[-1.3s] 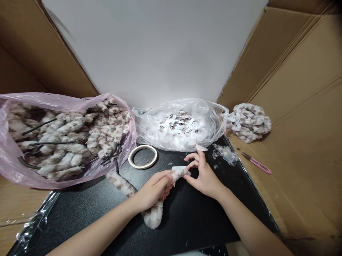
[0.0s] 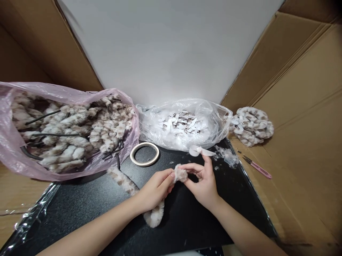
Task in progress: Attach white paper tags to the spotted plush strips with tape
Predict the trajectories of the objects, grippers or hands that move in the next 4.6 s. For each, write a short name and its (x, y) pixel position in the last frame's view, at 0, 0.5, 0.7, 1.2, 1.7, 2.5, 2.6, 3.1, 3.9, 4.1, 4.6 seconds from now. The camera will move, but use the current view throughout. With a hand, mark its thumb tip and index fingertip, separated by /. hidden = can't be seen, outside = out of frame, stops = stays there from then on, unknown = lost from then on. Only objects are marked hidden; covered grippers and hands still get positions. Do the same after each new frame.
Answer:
spotted plush strip: (153, 216) (152, 217) (151, 217) (153, 218) (153, 217) (154, 218) (154, 220) (153, 221) (126, 184) (126, 186) (130, 187)
white paper tape tag: (201, 151) (190, 155) (190, 153) (181, 195) (182, 179) (180, 196) (183, 197) (184, 202) (188, 190) (189, 194) (196, 199)
left hand: (178, 173)/(174, 186) (180, 175)/(180, 184) (178, 173)/(176, 186) (179, 176)/(179, 186) (177, 174)/(185, 174) (179, 173)/(177, 187) (180, 175)/(178, 189) (180, 181)/(182, 189) (172, 191)/(176, 191) (166, 191)/(175, 191) (176, 195)/(185, 186)
right hand: (181, 175)/(198, 150) (179, 178)/(188, 154) (180, 179)/(190, 152) (176, 182)/(180, 193) (184, 191)/(177, 178) (178, 182)/(180, 193) (177, 183)/(180, 194) (175, 181)/(186, 194) (183, 169)/(177, 168) (178, 175)/(181, 180) (177, 170)/(179, 185)

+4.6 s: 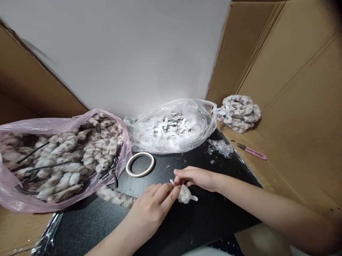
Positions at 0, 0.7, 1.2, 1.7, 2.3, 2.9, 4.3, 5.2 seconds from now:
white paper tape tag: (193, 198) (179, 182) (176, 181) (175, 178) (176, 183) (176, 198) (188, 211) (180, 204)
left hand: (172, 198)/(180, 187) (173, 204)/(181, 196) (175, 199)/(183, 197) (178, 200)/(177, 213) (174, 195)/(165, 205) (171, 193)/(171, 203) (169, 198)/(171, 204) (161, 204)/(173, 192)
right hand: (170, 174)/(175, 187) (171, 171)/(178, 172) (165, 179)/(174, 161) (164, 189)/(174, 167) (164, 198)/(174, 179) (172, 212)/(181, 211) (171, 189)/(184, 197) (173, 190)/(178, 192)

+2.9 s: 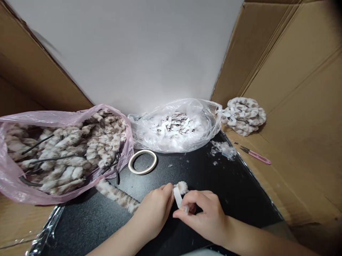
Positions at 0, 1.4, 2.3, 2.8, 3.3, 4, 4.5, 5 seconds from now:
spotted plush strip: (130, 203) (125, 202) (125, 200) (134, 196) (137, 194) (139, 191) stops
white paper tape tag: (178, 198) (190, 211) (183, 204) (177, 187) (178, 184) (176, 182) (177, 179) (179, 183)
left hand: (173, 193)/(172, 203) (171, 197)/(173, 203) (164, 203)/(176, 191) (174, 207)/(178, 206) (176, 205)/(180, 199) (174, 202)/(178, 200) (174, 195)/(177, 201) (174, 193)/(176, 195)
right hand: (174, 212)/(184, 211) (174, 188)/(187, 197) (176, 190)/(181, 192) (173, 194)/(181, 196) (173, 189)/(180, 192) (173, 190)/(179, 192) (177, 187)/(178, 192) (175, 193)/(178, 197)

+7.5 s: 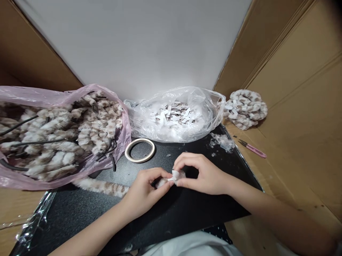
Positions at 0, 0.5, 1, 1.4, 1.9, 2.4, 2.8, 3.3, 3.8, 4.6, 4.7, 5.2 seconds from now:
spotted plush strip: (122, 191) (122, 191) (121, 192) (126, 193) (123, 194) (125, 194) (121, 192) (134, 178) (136, 179) (136, 177) (136, 177) (132, 177)
white paper tape tag: (174, 176) (172, 175) (175, 184) (177, 189) (174, 186) (175, 183) (172, 184) (192, 184) (178, 179) (178, 175) (178, 175) (175, 177)
left hand: (173, 181)/(172, 183) (170, 179)/(166, 185) (169, 179)/(165, 186) (169, 182)/(169, 183) (169, 178)/(169, 181) (173, 183)/(173, 181) (170, 182)/(173, 180) (173, 192)/(186, 189) (176, 193)/(187, 190) (172, 180)/(178, 180) (172, 179)/(176, 180) (171, 178)/(169, 185)
right hand: (177, 184)/(176, 177) (174, 172)/(175, 175) (180, 185)/(177, 193) (181, 188)/(177, 192) (178, 186)/(175, 189) (177, 185)/(177, 188) (175, 197)/(179, 189) (171, 165)/(177, 178) (169, 178)/(175, 172) (172, 168)/(180, 168) (173, 168)/(181, 169) (174, 177)/(186, 181)

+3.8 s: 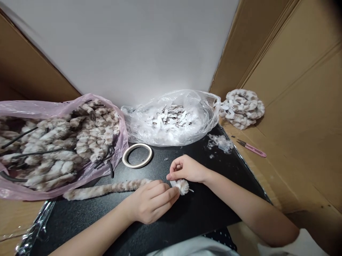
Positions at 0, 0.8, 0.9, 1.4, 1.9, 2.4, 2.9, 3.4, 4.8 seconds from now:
spotted plush strip: (131, 186) (131, 184) (131, 184) (127, 184) (125, 183) (125, 184) (124, 185) (130, 187) (132, 184)
white paper tape tag: (174, 184) (174, 180) (174, 180) (170, 182) (170, 177) (168, 178) (180, 173) (170, 171) (169, 172)
left hand: (172, 198)/(183, 195) (168, 185)/(174, 185) (168, 184)/(172, 185) (167, 182)/(165, 190) (166, 174)/(161, 179) (168, 181)/(172, 173) (165, 172)/(164, 180) (167, 176)/(161, 190) (169, 173)/(162, 189)
right hand: (165, 183)/(172, 177) (167, 173)/(176, 173) (168, 173)/(177, 174) (169, 182)/(181, 186) (171, 176)/(171, 179) (170, 176)/(173, 174) (168, 181)/(171, 171) (173, 164)/(171, 162) (167, 174)/(164, 171)

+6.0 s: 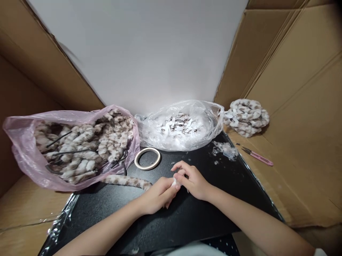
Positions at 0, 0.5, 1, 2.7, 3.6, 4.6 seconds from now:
spotted plush strip: (143, 185) (152, 155) (192, 177) (180, 166) (182, 169) (184, 166)
white paper tape tag: (174, 182) hidden hidden hidden (167, 152) (168, 151)
pink thread snips: (259, 156) (259, 156) (259, 156) (259, 156) (255, 147) (239, 164)
left hand: (181, 185)/(173, 200) (146, 160)/(149, 197) (162, 154)/(170, 172) (156, 157)/(150, 152) (231, 149)/(225, 158) (234, 152)/(225, 161)
right hand: (174, 174)/(172, 172) (176, 160)/(149, 186) (229, 122)/(222, 127) (205, 143)/(204, 141) (258, 149)/(256, 154) (242, 160)/(234, 166)

